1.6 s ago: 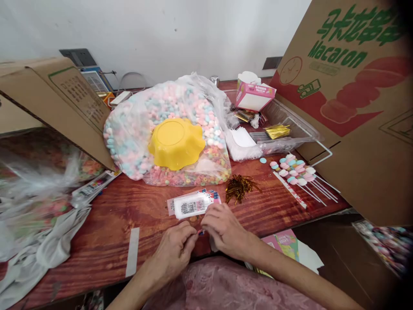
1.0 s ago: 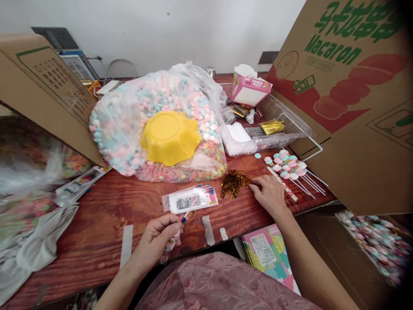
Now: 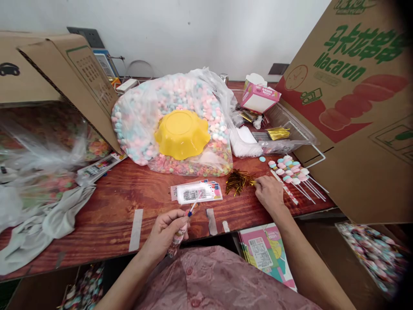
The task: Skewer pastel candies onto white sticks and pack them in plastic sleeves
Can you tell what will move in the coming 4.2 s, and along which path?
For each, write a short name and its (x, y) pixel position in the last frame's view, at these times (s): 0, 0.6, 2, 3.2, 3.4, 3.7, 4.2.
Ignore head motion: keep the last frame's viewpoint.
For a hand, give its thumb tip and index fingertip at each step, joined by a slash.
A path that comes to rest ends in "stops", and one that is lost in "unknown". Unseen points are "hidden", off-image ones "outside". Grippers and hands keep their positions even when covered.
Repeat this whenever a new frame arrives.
candy skewer in printed sleeve: (178, 237) (195, 226) (185, 228) (191, 223) (189, 234) (180, 259) (182, 262)
gold twist tie: hidden (243, 175) (200, 209) (194, 209) (195, 213) (199, 241) (200, 260)
left hand: (189, 217)/(188, 223) (205, 207)/(205, 207) (194, 209)/(193, 214) (199, 213)/(193, 220) (203, 222)/(195, 227) (202, 260)/(196, 255) (198, 278)/(202, 266)
right hand: (258, 182)/(256, 185) (247, 178)/(244, 178) (203, 212)/(204, 216) (198, 216)/(200, 215) (200, 222)/(205, 226) (210, 253)/(202, 259) (203, 260)/(202, 264)

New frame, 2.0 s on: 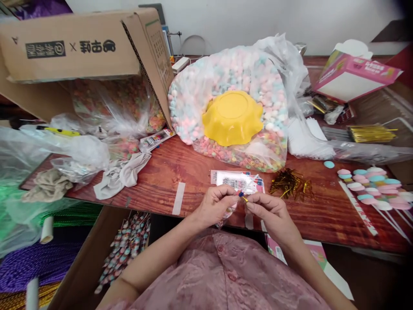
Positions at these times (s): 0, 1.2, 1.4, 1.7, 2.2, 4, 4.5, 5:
candy skewer in printed sleeve: (227, 213) (233, 210) (231, 219) (223, 239) (224, 242) (118, 248) hidden hidden
gold twist tie: (245, 200) (239, 197) (240, 202) (244, 230) (242, 248) hidden hidden hidden
left hand: (242, 198)/(238, 202) (246, 203)/(237, 208) (251, 214)/(238, 215) (249, 250)/(239, 242) (245, 264)/(246, 254) (116, 259)/(124, 245) (240, 189)/(242, 188) (233, 187)/(237, 187)
right hand: (249, 204)/(248, 207) (242, 205)/(242, 205) (245, 212)/(248, 217) (255, 246)/(244, 248) (247, 250)/(243, 252) (200, 226)/(200, 233) (304, 219)/(297, 217) (388, 207)/(386, 211)

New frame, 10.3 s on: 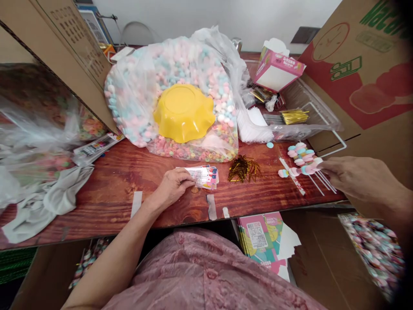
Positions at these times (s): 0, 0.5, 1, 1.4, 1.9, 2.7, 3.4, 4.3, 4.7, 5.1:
pastel candy skewer: (298, 171) (285, 167) (275, 177) (251, 165) (220, 166) (227, 177) (221, 196) (198, 199) stops
printed clear plastic sleeve: (199, 176) (198, 176) (198, 177) (196, 176) (196, 178) (194, 179) (196, 195) (198, 199) stops
left hand: (193, 182)/(194, 185) (194, 182)/(195, 185) (193, 182)/(194, 186) (194, 180)/(190, 181) (201, 185)/(196, 188) (189, 185)/(182, 188) (198, 196)/(195, 201) (206, 207)/(196, 197) (207, 207)/(196, 198) (209, 209)/(207, 202)
right hand: (327, 171)/(316, 171) (303, 166)/(291, 165) (292, 201)/(287, 189) (245, 191)/(243, 193) (224, 187)/(219, 184) (247, 192)/(245, 192) (250, 202)/(245, 203) (215, 201)/(217, 210) (215, 201)/(217, 210) (206, 195)/(203, 199)

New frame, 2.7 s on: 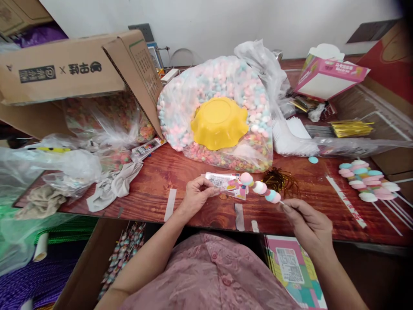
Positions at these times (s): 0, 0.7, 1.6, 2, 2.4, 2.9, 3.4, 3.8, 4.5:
pastel candy skewer: (260, 188) (252, 207) (227, 205) (226, 205) (226, 207) (234, 198) (223, 189) (223, 197) (216, 211)
printed clear plastic sleeve: (226, 185) (226, 201) (226, 205) (226, 205) (226, 207) (234, 198) (223, 189) (223, 198) (216, 214)
left hand: (220, 190)/(213, 192) (228, 202)/(224, 207) (234, 215)/(225, 203) (236, 216)/(224, 204) (240, 217)/(237, 210) (241, 190)/(237, 197) (224, 175)/(227, 179) (221, 182)/(227, 193) (225, 190)/(223, 201)
right hand: (283, 207)/(280, 208) (286, 219)/(280, 220) (246, 211)/(246, 220) (246, 211)/(247, 220) (237, 203)/(233, 206) (250, 184)/(246, 190) (231, 187)/(232, 182) (228, 187)/(226, 189) (234, 185)/(233, 184)

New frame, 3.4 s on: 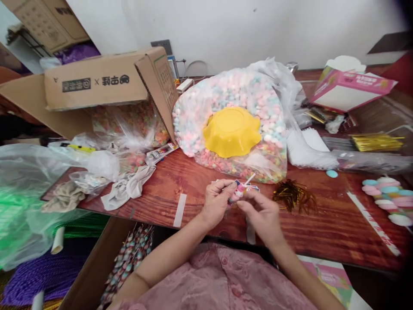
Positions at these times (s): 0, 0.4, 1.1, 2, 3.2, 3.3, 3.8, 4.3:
pastel candy skewer: (235, 197) (235, 205) (228, 220) hidden (239, 216) (239, 216) (248, 225) (216, 227)
printed clear plastic sleeve: (235, 197) (235, 207) (227, 223) hidden (237, 219) (237, 218) (247, 227) (215, 230)
gold twist tie: hidden hidden hidden hidden hidden hidden (267, 209) (229, 205)
left hand: (237, 184)/(239, 188) (234, 191)/(239, 202) (238, 199)/(235, 210) (182, 195)/(181, 204) (244, 217)/(242, 223) (247, 217)/(243, 222) (267, 219)/(262, 224) (228, 213)/(228, 214)
right hand: (243, 196)/(244, 191) (240, 196)/(238, 198) (247, 195)/(246, 194) (189, 192)/(179, 192) (288, 208)/(285, 209) (286, 206)/(283, 208) (271, 204)/(266, 207) (239, 210)/(228, 208)

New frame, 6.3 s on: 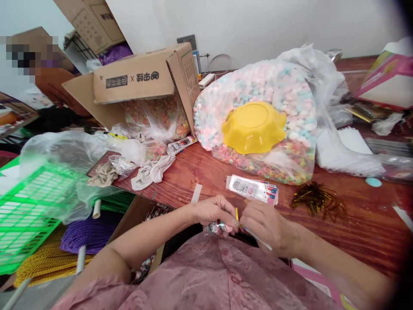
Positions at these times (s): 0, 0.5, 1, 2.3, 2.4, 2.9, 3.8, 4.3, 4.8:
pastel candy skewer: (219, 228) (218, 232) (228, 214) (224, 226) (219, 223) (159, 234) hidden hidden hidden
printed clear plastic sleeve: (217, 228) (216, 231) (227, 213) (225, 228) (220, 226) (159, 234) hidden hidden hidden
gold twist tie: (237, 214) (239, 246) (240, 234) (210, 197) (213, 197) (165, 229) hidden hidden hidden
pastel candy skewer: hidden hidden hidden hidden hidden hidden outside outside (383, 214)
left hand: (243, 226)/(236, 229) (237, 248)/(239, 241) (228, 227)/(226, 216) (226, 228)/(221, 218) (222, 224)/(217, 216) (154, 245)/(159, 239) (246, 189)/(251, 189) (247, 191)/(251, 193) (248, 191)/(248, 192)
right hand: (247, 224)/(246, 233) (243, 246)/(237, 244) (244, 227)/(242, 229) (219, 202)/(218, 204) (220, 199)/(220, 204) (197, 232)/(192, 226) outside outside (405, 236)/(407, 233)

